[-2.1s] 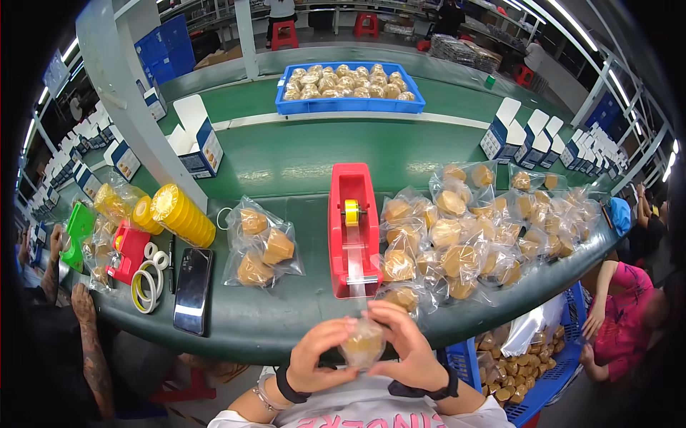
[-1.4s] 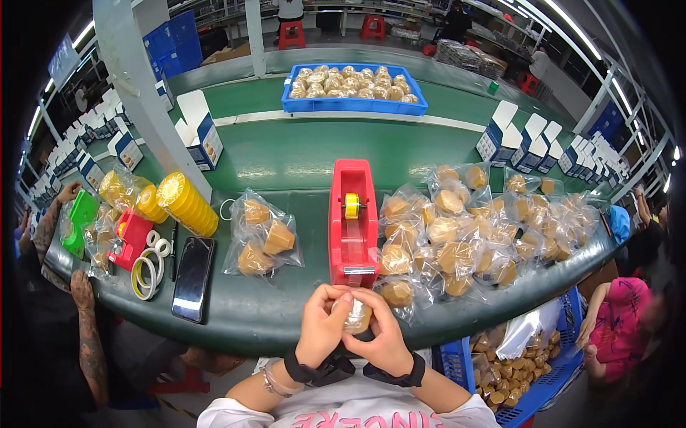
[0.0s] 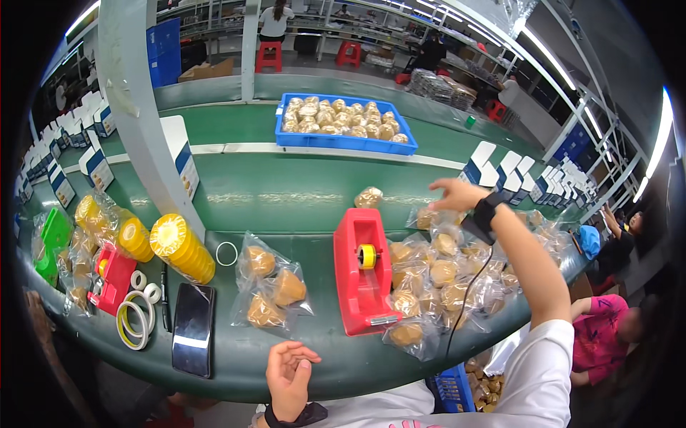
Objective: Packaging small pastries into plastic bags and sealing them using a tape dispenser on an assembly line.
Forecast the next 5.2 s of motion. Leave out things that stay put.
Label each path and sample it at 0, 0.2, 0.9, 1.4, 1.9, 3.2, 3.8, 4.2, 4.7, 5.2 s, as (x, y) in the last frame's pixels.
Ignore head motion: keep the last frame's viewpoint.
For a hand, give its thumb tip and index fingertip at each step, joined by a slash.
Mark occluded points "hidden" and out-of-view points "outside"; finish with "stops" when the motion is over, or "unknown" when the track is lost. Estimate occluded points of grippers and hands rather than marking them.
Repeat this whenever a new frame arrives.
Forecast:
golden pastry in clear bag: (445, 243) (449, 237) (411, 324) (373, 352) (370, 358) (386, 362) (384, 370) (381, 370) (387, 379) (389, 385)
left hand: (307, 361)/(298, 344) (312, 355)/(305, 340) (363, 383)/(359, 369) (359, 381)/(354, 379) (363, 390)/(363, 387) (380, 377)/(375, 343) (388, 385)/(360, 353) (385, 385)/(357, 354) (385, 396)/(369, 380) (381, 404)/(387, 399)
right hand: (433, 205)/(431, 186) (442, 213)/(441, 201) (429, 296)/(428, 300) (401, 366)/(404, 352) (383, 374)/(393, 352) (400, 342)/(392, 348) (394, 356)/(388, 359) (391, 358)/(387, 358) (398, 365)/(391, 358) (403, 370)/(390, 367)

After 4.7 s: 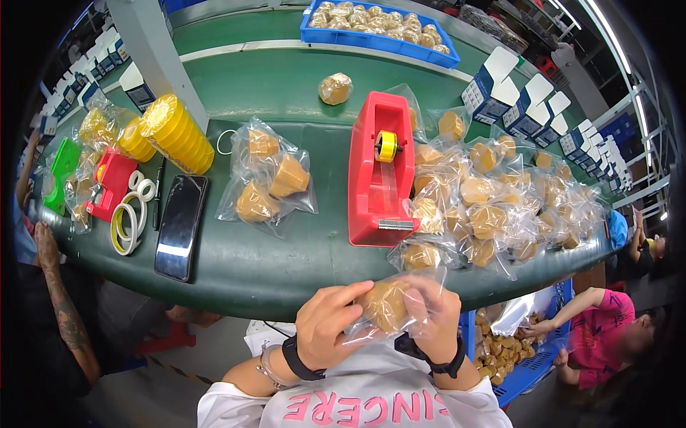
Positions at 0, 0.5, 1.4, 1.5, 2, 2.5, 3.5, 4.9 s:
golden pastry in clear bag: (387, 305) (388, 313) (371, 288) (367, 287) (368, 284) (357, 286) (364, 289) (363, 334)
left hand: (382, 326)/(364, 302) (374, 337)/(382, 332) (371, 319)/(351, 270) (368, 314)/(351, 263) (362, 306)/(354, 263) (348, 305)/(352, 294) (362, 307)/(363, 297) (356, 350)/(356, 308)
right hand: (403, 290)/(398, 280) (408, 297)/(394, 290) (387, 284)/(393, 272) (389, 282)/(393, 271) (407, 299)/(414, 257) (362, 300)/(372, 292) (349, 315)/(377, 279) (349, 353)/(377, 324)

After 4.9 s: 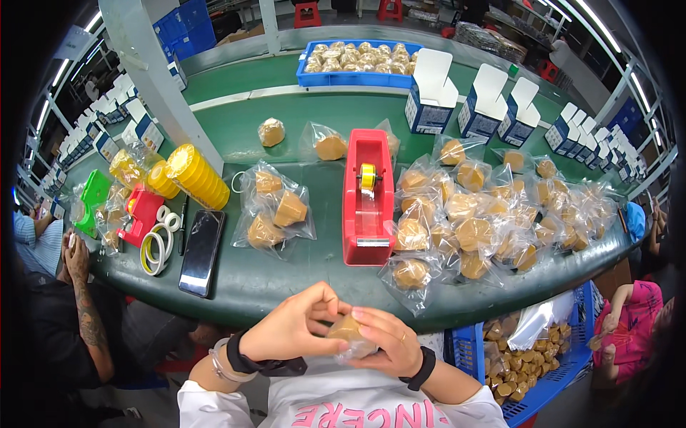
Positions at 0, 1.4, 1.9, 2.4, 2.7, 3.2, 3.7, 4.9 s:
golden pastry in clear bag: (350, 334) (369, 306) (364, 305) (361, 300) (369, 298) (371, 296) (363, 340) (283, 132)
golden pastry in clear bag: (451, 152) (451, 152) (451, 152) (451, 152) (451, 152) (451, 152) (451, 152) (411, 145)
left hand: (345, 349)/(346, 312) (358, 321)/(354, 284) (337, 313)/(328, 275) (362, 323)/(345, 279) (365, 318)/(356, 287) (359, 312)/(366, 274) (347, 346)/(352, 315) (326, 194)/(344, 137)
right hand: (345, 357)/(360, 322) (375, 324)/(394, 302) (357, 323)/(374, 280) (361, 325)/(376, 292) (371, 311)/(393, 262) (360, 313)/(366, 272) (351, 353)/(352, 324) (419, 139)/(411, 129)

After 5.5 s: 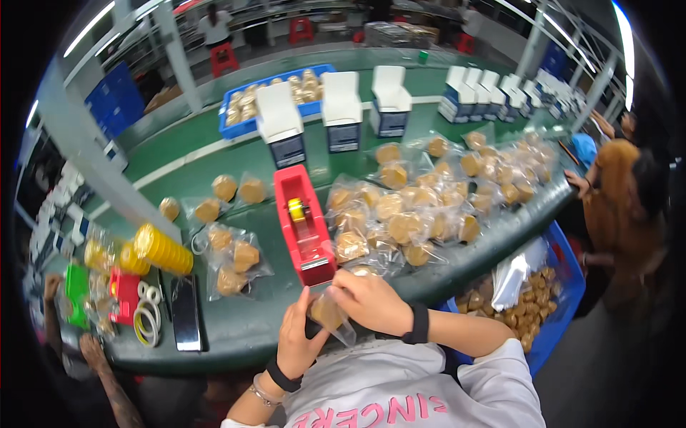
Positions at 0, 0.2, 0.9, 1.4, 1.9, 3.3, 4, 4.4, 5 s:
golden pastry in clear bag: (327, 311) (322, 312) (319, 315) (312, 324) (308, 322) (324, 322) (315, 324) (316, 325) (315, 332)
left hand: (333, 336)/(310, 292) (328, 332)/(307, 290) (334, 335)/(301, 299) (333, 340)/(299, 312) (311, 355)/(294, 333) (334, 344)/(317, 318) (322, 349)/(317, 336) (316, 339)/(310, 326) (318, 348)/(315, 330)
right hand: (330, 291)/(335, 292) (314, 291)/(322, 289) (364, 335)/(346, 311) (337, 327)/(335, 293) (326, 339)/(335, 309) (356, 341)/(350, 317) (336, 345)/(341, 336) (331, 344)/(339, 343) (337, 360)/(336, 331)

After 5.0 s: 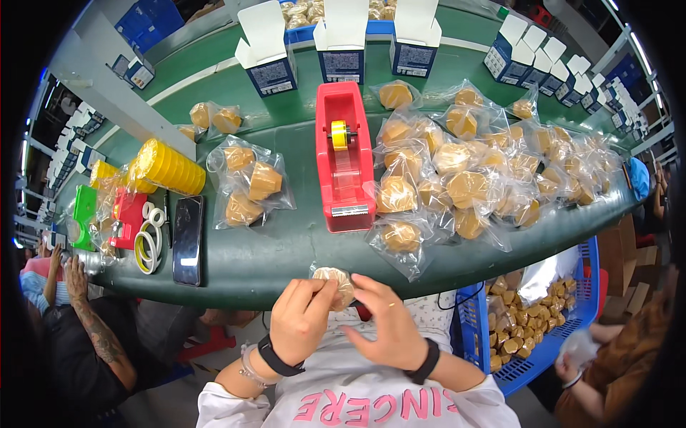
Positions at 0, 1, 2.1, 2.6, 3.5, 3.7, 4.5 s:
golden pastry in clear bag: (333, 287) (339, 273) (354, 288) (359, 271) (352, 272) (337, 277) (242, 97)
left hand: (331, 302)/(334, 282) (344, 283)/(335, 254) (345, 312)/(347, 273) (355, 290)/(344, 270) (358, 271)/(344, 254) (347, 278)/(328, 259) (269, 105)/(246, 90)
right hand: (350, 322)/(359, 292) (363, 196)/(368, 199) (347, 309)/(373, 279) (354, 270)/(376, 233) (352, 289)/(358, 249) (337, 292)/(342, 254) (482, 230)/(485, 194)

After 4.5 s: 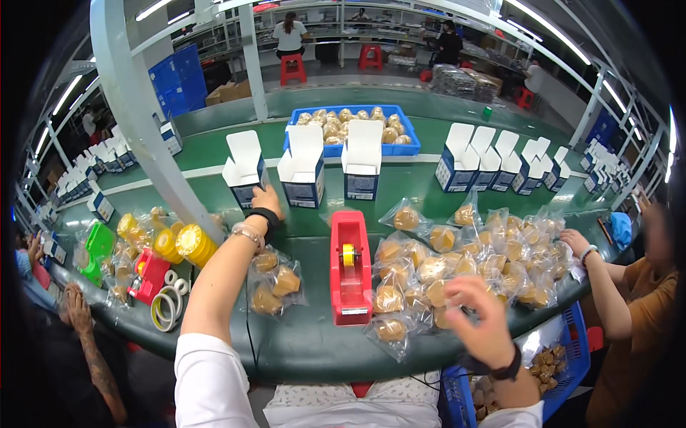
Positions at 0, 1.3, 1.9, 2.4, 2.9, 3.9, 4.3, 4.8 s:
golden pastry in clear bag: (264, 199) (248, 222) stops
golden pastry in clear bag: (405, 218) (348, 365) (341, 351) (348, 358) (355, 360) (359, 374) (341, 363) (354, 347)
left hand: (284, 210)/(266, 192) (345, 397)/(341, 396) (340, 365)/(339, 351) (341, 379)/(344, 370) (347, 380)/(348, 376) (346, 385)/(346, 375) (349, 380)/(341, 347) (363, 355)/(361, 331)
right hand: (447, 315)/(447, 291) (368, 365)/(370, 351) (361, 361)/(360, 343) (354, 385)/(355, 376) (366, 380)/(362, 379) (354, 394)/(362, 367) (380, 327)/(389, 304) (373, 305)/(376, 312)

